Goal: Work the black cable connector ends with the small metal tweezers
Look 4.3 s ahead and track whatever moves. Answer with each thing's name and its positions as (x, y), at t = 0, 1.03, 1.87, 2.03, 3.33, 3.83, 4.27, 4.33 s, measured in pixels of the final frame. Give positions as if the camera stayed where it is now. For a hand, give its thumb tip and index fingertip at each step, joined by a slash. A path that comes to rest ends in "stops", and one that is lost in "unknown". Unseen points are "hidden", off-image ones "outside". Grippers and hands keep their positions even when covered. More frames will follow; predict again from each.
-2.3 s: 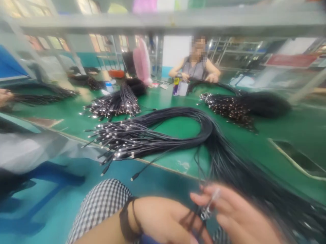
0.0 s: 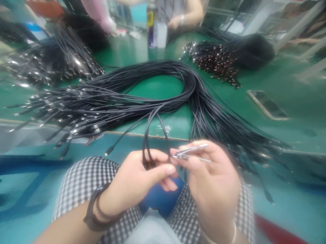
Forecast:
small metal clipper-style tweezers: (190, 153) (187, 155) (231, 141) (243, 156) (190, 150) (182, 153) stops
few black cables with connectors: (153, 129) (154, 128) (158, 133) (161, 136) (168, 137) stops
left hand: (178, 167)/(174, 168) (174, 165)/(176, 164) (175, 168)/(175, 170) (172, 166)/(172, 168) stops
right hand: (186, 156)/(194, 147) (181, 162)/(192, 148) (223, 148)/(230, 139) (213, 170)/(221, 154) (187, 156)/(194, 143) (178, 160)/(189, 147) (180, 155)/(187, 149) (181, 155)/(189, 147)

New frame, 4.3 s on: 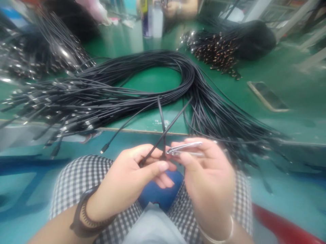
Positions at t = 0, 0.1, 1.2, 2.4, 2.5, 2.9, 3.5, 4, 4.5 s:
small metal clipper-style tweezers: (183, 148) (183, 149) (181, 146) hidden hidden (199, 150) (182, 151) (183, 147) (184, 145)
few black cables with connectors: (164, 132) (164, 132) (163, 132) (175, 141) (168, 140) (157, 129) (162, 128) (162, 128) (169, 126)
left hand: (171, 162)/(169, 164) (171, 162)/(169, 163) (162, 157)/(170, 159) (167, 169)/(172, 185) (178, 175)/(185, 179) (166, 161)/(166, 161) (168, 161)/(165, 171) (169, 159)/(166, 165) (161, 156)/(170, 159)

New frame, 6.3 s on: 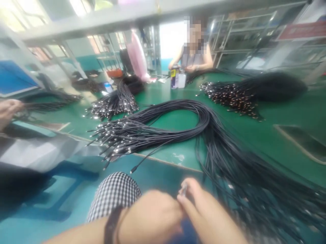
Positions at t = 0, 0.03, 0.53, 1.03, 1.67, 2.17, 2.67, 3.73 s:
small metal clipper-style tweezers: (185, 189) (188, 187) (226, 186) (228, 188) (225, 184) (217, 181) (197, 168) (174, 175)
bunch of black cables with connectors: hidden hidden (179, 134) (180, 130) (178, 138) (179, 137) (187, 152) (177, 155)
left hand: (182, 224)/(188, 221) (174, 214)/(181, 210) (159, 131)/(157, 132) (160, 122)/(159, 120) (161, 149)/(151, 141) (165, 152)/(153, 140) (167, 185)/(163, 174) (156, 215)/(149, 218)
right hand: (187, 197)/(182, 193) (189, 195)/(183, 191) (223, 191)/(220, 177) (223, 192)/(221, 177) (221, 187)/(218, 176) (215, 188)/(212, 179) (195, 167)/(195, 161) (170, 180)/(167, 178)

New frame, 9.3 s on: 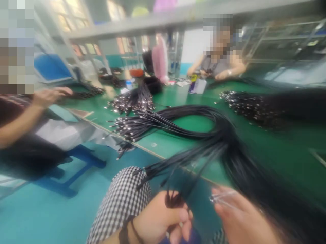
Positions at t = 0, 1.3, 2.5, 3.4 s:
small metal clipper-style tweezers: (222, 198) (224, 205) (219, 203) (216, 202)
bunch of black cables with connectors: (191, 161) (201, 159) (202, 159) (200, 157)
left hand: (189, 211)/(190, 220) (205, 212)/(196, 207) (205, 207)/(196, 202) (208, 211)/(192, 201)
right hand: (221, 204)/(218, 191) (222, 209)/(229, 198) (216, 207)/(224, 201) (212, 201)/(217, 198)

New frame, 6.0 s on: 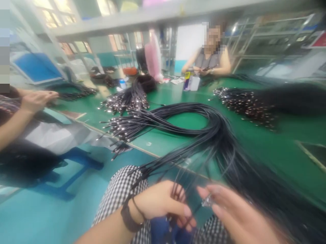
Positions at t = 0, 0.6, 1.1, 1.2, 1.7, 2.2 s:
small metal clipper-style tweezers: hidden (207, 165) (204, 191) (220, 196) (201, 188) (202, 190)
left hand: (196, 216)/(188, 216) (194, 213)/(193, 215) (180, 189)/(183, 188) (181, 190)/(185, 189) (185, 195)/(189, 195) (188, 196)/(191, 200)

